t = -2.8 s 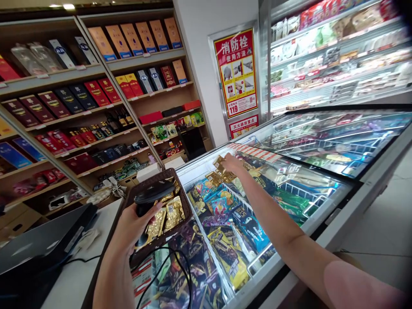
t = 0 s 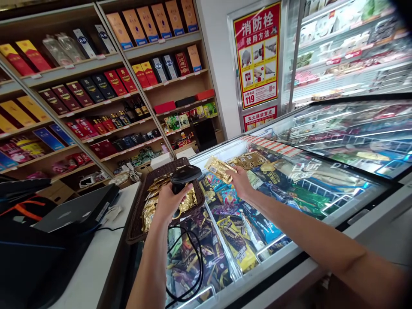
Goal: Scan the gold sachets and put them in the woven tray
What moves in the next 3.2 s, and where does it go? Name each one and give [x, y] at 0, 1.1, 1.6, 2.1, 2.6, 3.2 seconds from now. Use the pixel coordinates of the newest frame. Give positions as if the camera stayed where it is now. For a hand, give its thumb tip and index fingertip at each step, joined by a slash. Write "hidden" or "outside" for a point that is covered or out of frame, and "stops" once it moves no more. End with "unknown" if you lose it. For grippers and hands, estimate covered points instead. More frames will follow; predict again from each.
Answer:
black barcode scanner: [185, 176] [174, 176] [141, 183] [137, 184] [151, 181] [176, 178]
gold sachet: [220, 169] [247, 162] hidden hidden hidden hidden
gold sachet: [189, 200] [189, 200] [189, 200] [185, 197] [187, 186] [217, 176]
left hand: [194, 187]/[185, 190] [184, 185]/[176, 190] [153, 189]/[146, 195] [148, 191]/[143, 195] [160, 189]/[156, 193] [186, 187]/[180, 191]
right hand: [226, 170]/[229, 169] [244, 163]/[250, 157] [216, 175]/[215, 168] [166, 215]/[176, 206] [190, 182]/[192, 181] [221, 170]/[222, 171]

